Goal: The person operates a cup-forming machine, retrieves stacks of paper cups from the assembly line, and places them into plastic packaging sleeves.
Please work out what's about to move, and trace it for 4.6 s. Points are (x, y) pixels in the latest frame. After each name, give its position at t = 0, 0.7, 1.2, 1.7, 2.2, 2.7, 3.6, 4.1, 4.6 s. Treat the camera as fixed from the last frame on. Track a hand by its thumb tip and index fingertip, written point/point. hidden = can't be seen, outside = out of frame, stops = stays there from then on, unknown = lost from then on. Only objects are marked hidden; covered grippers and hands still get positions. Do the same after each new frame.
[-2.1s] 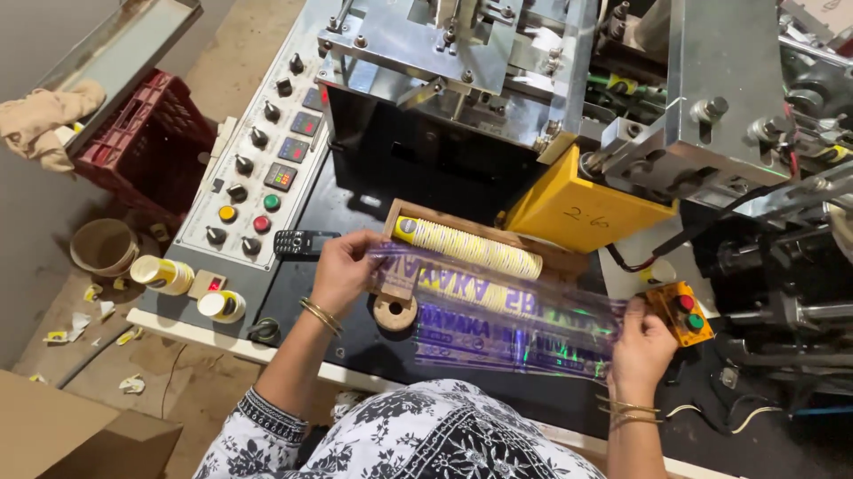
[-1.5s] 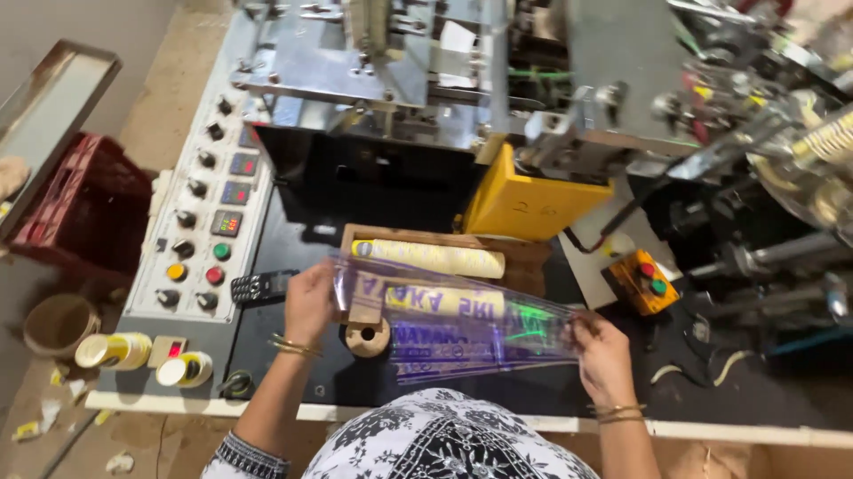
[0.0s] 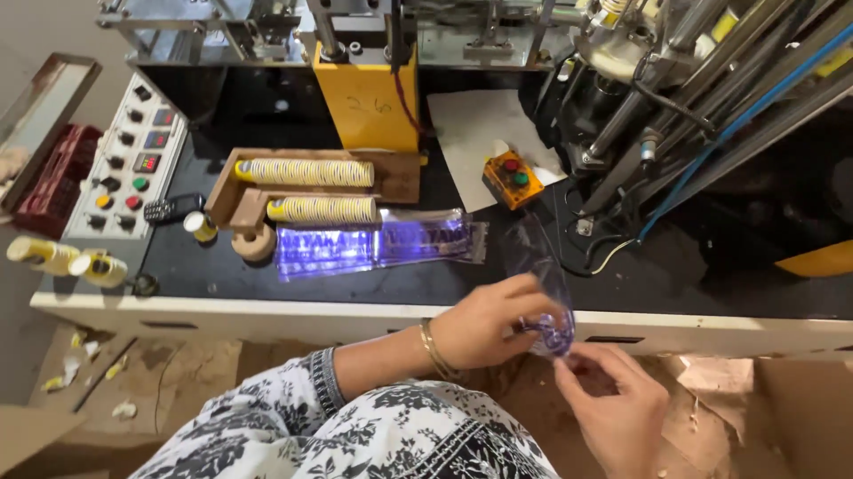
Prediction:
clear plastic sleeve with purple print: (549, 313) (692, 391) outside outside outside outside (713, 362) (485, 291) (369, 221)
left hand: (536, 343)/(560, 317) (725, 373)/(784, 364) outside outside outside outside (584, 363)/(592, 342) (276, 252)/(275, 240) (235, 174)/(244, 154)
right hand: (557, 361)/(566, 344) (766, 386)/(793, 385) outside outside outside outside (723, 349)/(707, 340) (457, 257)/(453, 266) (357, 192)/(354, 202)

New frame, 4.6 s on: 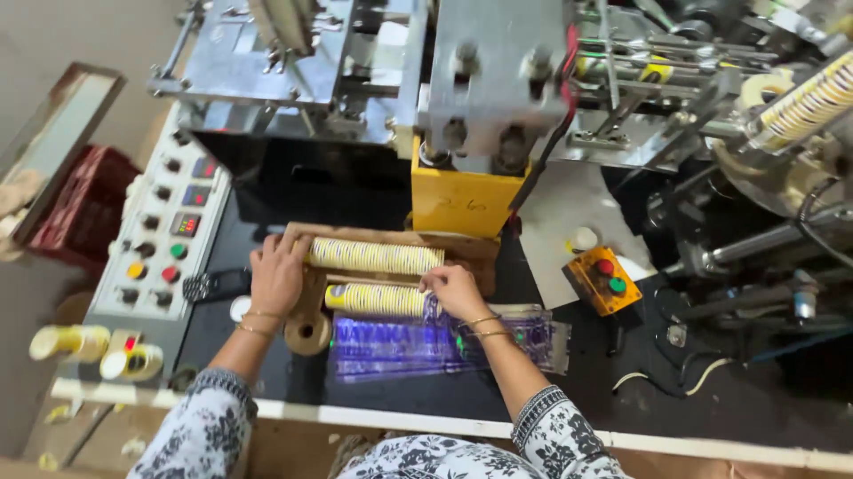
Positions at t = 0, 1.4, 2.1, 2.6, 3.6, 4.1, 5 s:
clear plastic sleeve with purple print: (440, 309) (465, 258) (555, 353) outside (447, 447) outside outside
long stack of yellow paper cups: (373, 257) (374, 420) (457, 435) outside (441, 462) outside outside
left hand: (300, 259)/(310, 238) (416, 316)/(454, 268) (429, 396)/(428, 391) (445, 466)/(441, 450) (406, 446)/(400, 437) outside (447, 468)/(456, 461)
right hand: (427, 277)/(423, 286) (487, 249)/(504, 250) (496, 450)/(485, 465) (486, 472)/(500, 476) (522, 474)/(523, 469) outside outside

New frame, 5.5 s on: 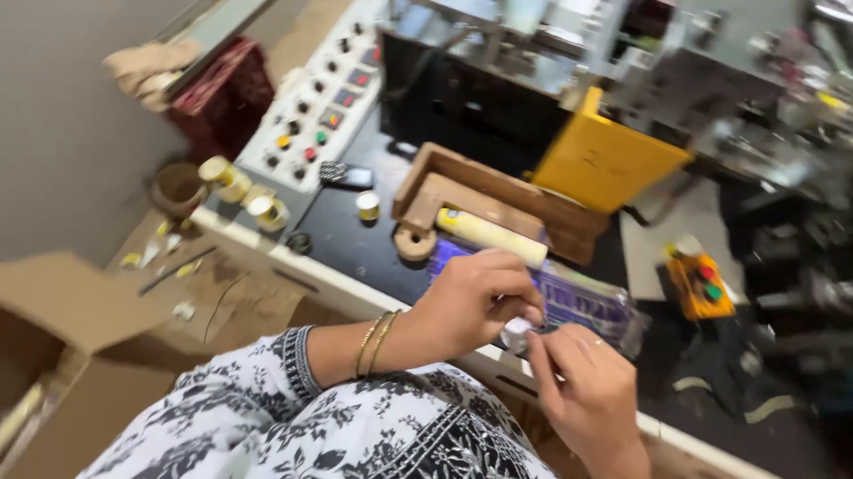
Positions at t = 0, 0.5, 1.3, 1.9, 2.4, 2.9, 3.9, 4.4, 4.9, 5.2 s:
clear plastic sleeve with purple print: (517, 335) (368, 260) hidden hidden hidden hidden hidden hidden hidden hidden
long stack of yellow paper cups: (517, 335) (370, 262) hidden hidden hidden hidden hidden hidden hidden hidden
stack of yellow paper cups: (492, 237) (492, 237) (515, 222) (498, 202) (488, 166) stops
short stack of yellow paper cups: hidden hidden hidden hidden hidden hidden hidden hidden outside (594, 231)
left hand: (533, 313)/(532, 305) (350, 263)/(361, 218) (473, 239)/(487, 224) (464, 193)/(481, 174) (436, 212)/(427, 166) (440, 196)/(434, 161) unknown
right hand: (529, 339)/(545, 350) (480, 288)/(478, 276) (500, 321)/(506, 298) (550, 246)/(558, 236) (464, 260)/(534, 223) (439, 266)/(480, 219) unknown

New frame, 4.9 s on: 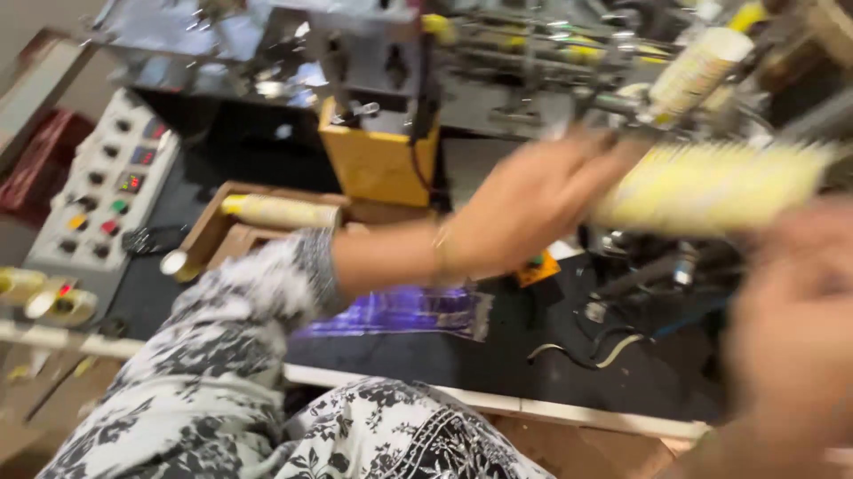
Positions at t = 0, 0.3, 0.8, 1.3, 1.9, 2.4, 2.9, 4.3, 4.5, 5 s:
stack of yellow paper cups: (281, 213) (281, 213) (284, 194) (279, 191) (301, 198) stops
short stack of yellow paper cups: (706, 189) (423, 237) (391, 212) (393, 215) (372, 260) (299, 248) stops
clear plastic sleeve with purple print: hidden hidden hidden hidden hidden hidden (367, 288) (355, 227) (330, 226) (331, 252)
left hand: (582, 190)/(634, 141) (393, 237)/(407, 223) (361, 212)/(374, 194) (380, 236)/(379, 203) (333, 308)/(336, 295) (318, 300)/(323, 298) (343, 302)/(341, 278) (317, 218)/(326, 204) (305, 214)/(305, 195) (277, 239)/(281, 226)
right hand: (725, 256)/(749, 252) (458, 255)/(470, 254) (422, 231)/(424, 206) (392, 239)/(395, 210) (378, 285)/(387, 252) (379, 318)/(383, 304) (387, 309)/(391, 307) (407, 242)/(401, 232) (382, 248)/(406, 215) (387, 246)/(375, 234)

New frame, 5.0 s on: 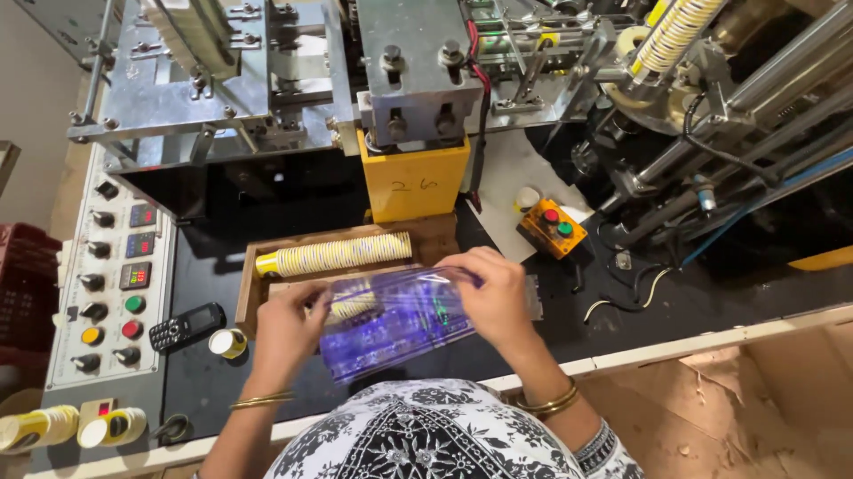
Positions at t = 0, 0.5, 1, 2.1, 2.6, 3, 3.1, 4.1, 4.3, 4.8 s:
clear plastic sleeve with purple print: (393, 295) (414, 298) (383, 305) (424, 328) (472, 371) (479, 387) (486, 393) (461, 365) (461, 382) (438, 359)
left hand: (328, 299)/(326, 285) (300, 342)/(305, 315) (242, 318)/(250, 318) (340, 356)/(314, 363) (462, 392)/(467, 361) (476, 404)/(484, 389) (485, 414)/(494, 401) (444, 380)/(448, 344) (444, 367)/(444, 353) (411, 328)/(399, 321)
right hand: (454, 274)/(442, 266) (512, 263)/(520, 259) (516, 267)/(513, 272) (527, 321)/(545, 308) (490, 378)/(491, 372) (497, 397)/(499, 386) (500, 407)/(500, 394) (473, 370)/(475, 335) (474, 363)/(467, 352) (477, 362)/(471, 367)

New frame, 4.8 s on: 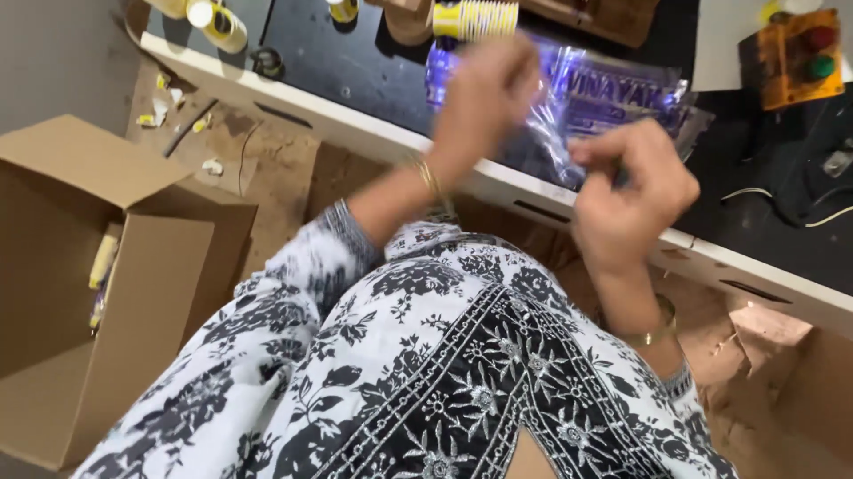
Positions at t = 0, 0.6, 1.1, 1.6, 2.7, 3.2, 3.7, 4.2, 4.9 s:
stack of yellow paper cups: outside outside outside outside (640, 189) (754, 232) (588, 229) (583, 198) (543, 198)
clear plastic sleeve with purple print: (550, 126) (642, 256) (528, 140) (514, 97) (810, 48) outside (569, 219) (574, 203) (530, 200)
left hand: (538, 82)/(531, 63) (396, 100)/(403, 80) outside outside (771, 32)/outside (738, 53)/outside (482, 312)/(468, 285) (553, 153)/(568, 138) (531, 142)/(533, 172)
right hand: (598, 149)/(590, 146) (671, 182)/(662, 186) (550, 33)/(543, 43) (532, 86)/(527, 104) outside (816, 147)/(841, 161) (528, 338)/(547, 331) (629, 200)/(633, 184) (554, 253)/(537, 240)

